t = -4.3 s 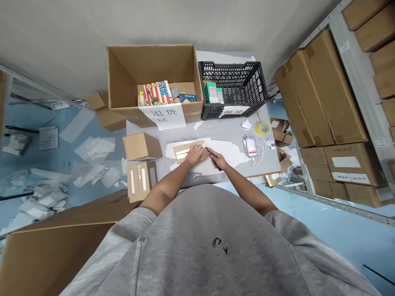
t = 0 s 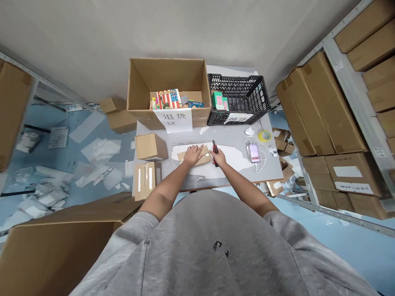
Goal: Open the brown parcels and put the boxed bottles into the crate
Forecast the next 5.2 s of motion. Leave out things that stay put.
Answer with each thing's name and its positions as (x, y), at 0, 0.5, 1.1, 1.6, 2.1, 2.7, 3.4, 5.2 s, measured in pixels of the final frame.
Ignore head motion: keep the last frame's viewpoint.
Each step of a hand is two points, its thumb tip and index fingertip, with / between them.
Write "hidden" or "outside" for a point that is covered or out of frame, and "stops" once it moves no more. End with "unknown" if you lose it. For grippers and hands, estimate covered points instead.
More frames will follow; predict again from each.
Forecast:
red and black utility knife: (215, 152) (211, 149) (217, 161) (217, 164) (217, 164) (216, 163) (216, 161) hidden
left hand: (204, 155)/(203, 146) (209, 163)/(205, 155) (211, 164)/(206, 156) (210, 165)/(206, 158) (210, 165)/(206, 159) (209, 157)/(207, 158) (210, 158)/(207, 157) (206, 155)/(206, 156)
right hand: (209, 151)/(213, 153) (206, 152)/(210, 150) (216, 161)/(214, 155) stops

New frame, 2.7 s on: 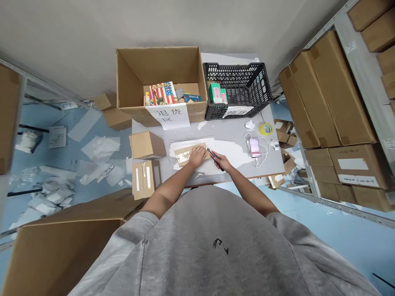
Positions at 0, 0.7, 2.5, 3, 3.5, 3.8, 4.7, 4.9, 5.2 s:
red and black utility knife: (215, 160) (215, 158) hidden hidden hidden (215, 153) (218, 154) (219, 152) (220, 149)
left hand: (207, 154)/(206, 154) (208, 155)/(206, 154) (205, 152)/(205, 153) (207, 154)/(206, 153) (211, 154)/(207, 152) (211, 155)/(207, 151) (206, 160)/(202, 155) (206, 160)/(203, 157) (198, 159)/(198, 152)

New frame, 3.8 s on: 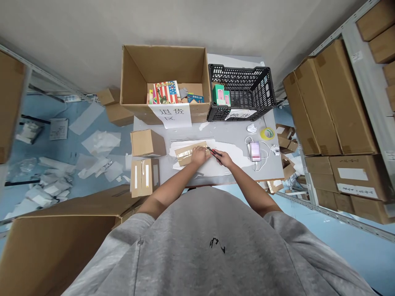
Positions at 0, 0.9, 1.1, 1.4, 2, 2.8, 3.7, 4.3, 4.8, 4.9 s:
left hand: (211, 156)/(207, 152) (206, 161)/(202, 156) (205, 161)/(203, 158) (198, 160)/(198, 152) (186, 164)/(187, 159) (185, 168)/(189, 160) (174, 155)/(173, 146) (179, 153)/(175, 149) (180, 154)/(181, 155) (180, 154)/(179, 152)

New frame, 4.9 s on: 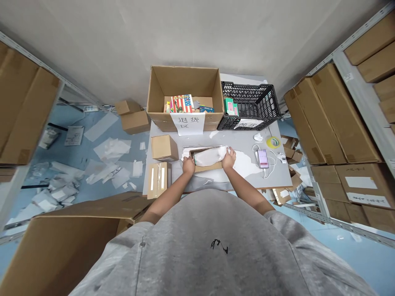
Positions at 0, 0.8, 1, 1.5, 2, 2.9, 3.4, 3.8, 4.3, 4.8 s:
left hand: (192, 159)/(191, 157) (193, 153)/(192, 144) (194, 149)/(196, 146) (195, 145)/(196, 146) (196, 144)/(193, 143) (201, 150)/(201, 152) (207, 166)/(206, 164) (203, 157)/(205, 154) (203, 157)/(203, 158) (204, 156)/(205, 154)
right hand: (227, 155)/(226, 148) (218, 158)/(216, 151) (218, 157)/(216, 153) (216, 158)/(210, 155) (214, 161)/(219, 148) (213, 165)/(213, 148) (212, 167)/(213, 146) (212, 169)/(209, 151) (209, 165)/(212, 152) (208, 166)/(212, 151)

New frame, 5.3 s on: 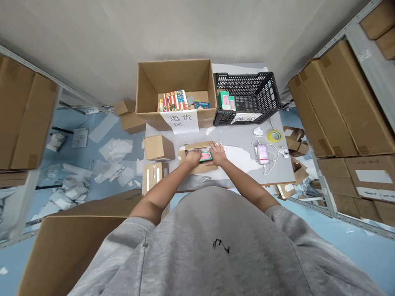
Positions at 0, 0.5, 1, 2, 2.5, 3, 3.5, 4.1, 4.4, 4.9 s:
green bottle box: (202, 155) (200, 153) (193, 150) (197, 144) (202, 146) (198, 149) (197, 148) (197, 146) (199, 149) (202, 148)
left hand: (198, 161)/(200, 155) (193, 161)/(193, 150) (188, 153)/(190, 151) (176, 142)/(181, 138) (189, 142)/(191, 141) (183, 142)/(186, 142) (183, 141)/(187, 143) (182, 142)/(188, 142) stops
right hand: (205, 165)/(208, 149) (207, 161)/(208, 145) (213, 151)/(208, 144) (218, 136)/(215, 131) (221, 139)/(216, 134) (210, 148)/(207, 138) (222, 139)/(224, 136) (215, 143)/(211, 143) (213, 150)/(210, 135) (216, 148)/(218, 134)

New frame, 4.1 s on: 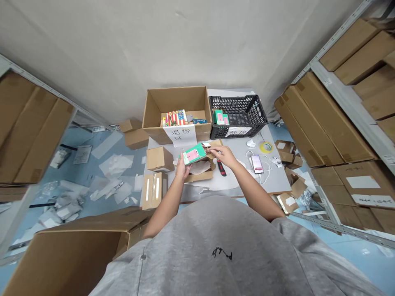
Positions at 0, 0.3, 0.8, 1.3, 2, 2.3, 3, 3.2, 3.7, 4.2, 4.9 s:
green bottle box: (194, 154) (196, 156) (198, 156) (194, 152) (189, 148) (196, 146) (200, 148) (200, 148) (198, 148) (199, 149) (201, 153)
pink bottle: hidden hidden hidden (216, 143) (229, 141) (222, 151) (226, 147) (228, 148) (226, 146) (228, 145) (241, 134)
right hand: (210, 151)/(207, 151) (209, 157)/(206, 144) (211, 155)/(213, 143) (216, 145)/(218, 139) (235, 130)/(236, 129) (227, 137)/(225, 140) (228, 140)/(227, 141) (232, 137)/(226, 141) (231, 139)/(228, 140) (234, 139)/(230, 139) (247, 130)/(245, 126)

